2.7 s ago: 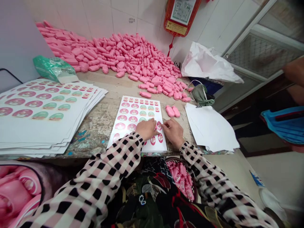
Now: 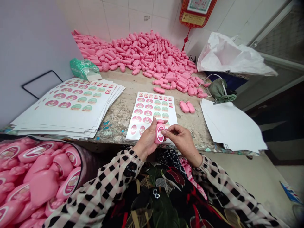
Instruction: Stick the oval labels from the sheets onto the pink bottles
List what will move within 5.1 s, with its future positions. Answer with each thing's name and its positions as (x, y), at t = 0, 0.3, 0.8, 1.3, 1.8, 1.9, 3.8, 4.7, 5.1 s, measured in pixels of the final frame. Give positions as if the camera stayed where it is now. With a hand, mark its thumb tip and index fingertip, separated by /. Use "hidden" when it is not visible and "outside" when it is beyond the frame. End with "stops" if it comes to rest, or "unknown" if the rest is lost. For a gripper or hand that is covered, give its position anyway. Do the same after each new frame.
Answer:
pink plastic bottle: (184, 107) (184, 107) (184, 107) (184, 107) (184, 107) (184, 107) (184, 107) (187, 111) (161, 139)
left hand: (154, 117)/(167, 121) (155, 118)/(167, 122) (156, 118)/(168, 120) (168, 128)/(166, 125) (171, 137)/(167, 124) (173, 141)/(169, 127) (166, 144)/(167, 145) (158, 145)/(160, 143) (163, 137)/(163, 131)
right hand: (164, 131)/(167, 134) (164, 132)/(166, 134) (163, 135)/(166, 134) (167, 133)/(168, 134) (170, 128)/(173, 124) (166, 130)/(169, 126) (189, 172)/(190, 173) (185, 114)/(186, 112) (165, 140)/(162, 138)

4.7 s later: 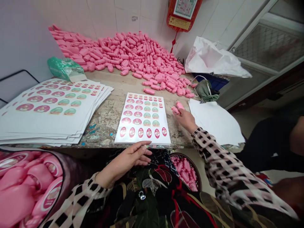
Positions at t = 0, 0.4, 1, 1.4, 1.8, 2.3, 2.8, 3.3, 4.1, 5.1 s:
pink plastic bottle: (175, 111) (150, 140) (157, 134) (160, 131) (160, 131) (160, 130) (160, 131) (150, 130) (151, 130) (157, 133)
pink oval label: (164, 132) (164, 132) (164, 132) (164, 132) (164, 131) (164, 132) (167, 130) (159, 131) (151, 131) (158, 134)
left hand: (146, 146)/(150, 144) (151, 138)/(152, 132) (160, 139)/(156, 137) (163, 138)/(160, 130) (163, 137)/(160, 130) (164, 139)/(163, 128) (165, 139)/(164, 127) (146, 114)/(157, 120) (145, 116)/(158, 120) (165, 140)/(163, 123)
right hand: (174, 115)/(175, 112) (154, 141)/(151, 139) (170, 128)/(169, 128) (170, 129)/(169, 130) (169, 130)/(169, 131) (167, 129)/(170, 131) (171, 127)/(173, 130) (164, 129)/(166, 130) (157, 130)/(159, 132) (163, 131)/(164, 129)

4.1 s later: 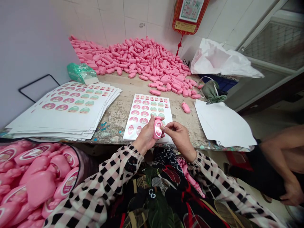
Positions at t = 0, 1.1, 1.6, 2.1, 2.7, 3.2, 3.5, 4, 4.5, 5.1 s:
pink plastic bottle: (158, 127) (163, 131) (190, 144) hidden hidden hidden hidden hidden hidden hidden
pink oval label: (158, 128) (164, 131) (192, 148) hidden hidden hidden hidden hidden hidden hidden
pink plastic bottle: (186, 108) (186, 108) (186, 108) (186, 108) (186, 107) (183, 111) (171, 126) stops
left hand: (152, 115)/(164, 119) (172, 137)/(170, 122) (176, 155)/(180, 137) (157, 127)/(157, 120) (156, 132)/(155, 125) stops
right hand: (163, 127)/(165, 130) (169, 128)/(170, 127) (192, 144)/(190, 140) unknown

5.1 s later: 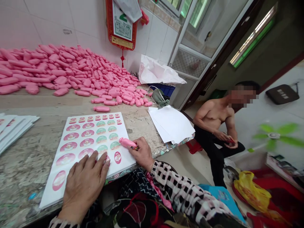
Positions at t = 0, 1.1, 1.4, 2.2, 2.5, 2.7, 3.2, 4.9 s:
pink plastic bottle: (128, 143) (128, 143) (128, 143) (135, 137) (132, 140) (134, 138) (135, 138) (133, 141)
right hand: (129, 149)/(131, 145) (129, 149)/(130, 146) (129, 148)/(131, 146) (136, 141)/(138, 143) (132, 146)/(134, 147) (136, 141)/(137, 145) (136, 141)/(138, 136) (133, 148)/(133, 138)

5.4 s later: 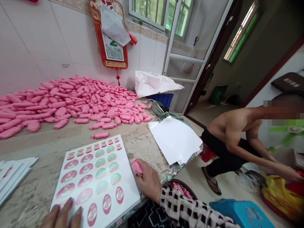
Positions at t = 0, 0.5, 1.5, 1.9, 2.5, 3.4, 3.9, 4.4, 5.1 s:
pink plastic bottle: (137, 167) (135, 170) (127, 175) (128, 174) (122, 156) (123, 155) (122, 155) (137, 157) (139, 156)
right hand: (138, 175)/(136, 161) (139, 178)/(135, 163) (129, 183)/(126, 168) (130, 181)/(127, 168) (123, 159)/(122, 149) (124, 160)/(123, 149) (124, 160)/(123, 150) (136, 158)/(136, 150) (139, 160)/(138, 151)

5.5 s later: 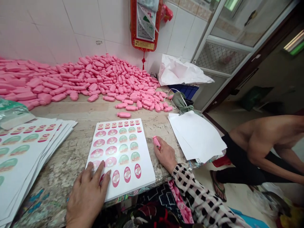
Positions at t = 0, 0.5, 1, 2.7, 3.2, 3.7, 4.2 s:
pink plastic bottle: (157, 142) (157, 142) (203, 126) (135, 154) (135, 153) (132, 159) (102, 196)
right hand: (157, 146)/(157, 137) (157, 146)/(157, 137) (203, 129)/(201, 126) (137, 160)/(136, 150) (137, 159)/(136, 150) (134, 162)/(133, 158) (143, 178)/(138, 172)

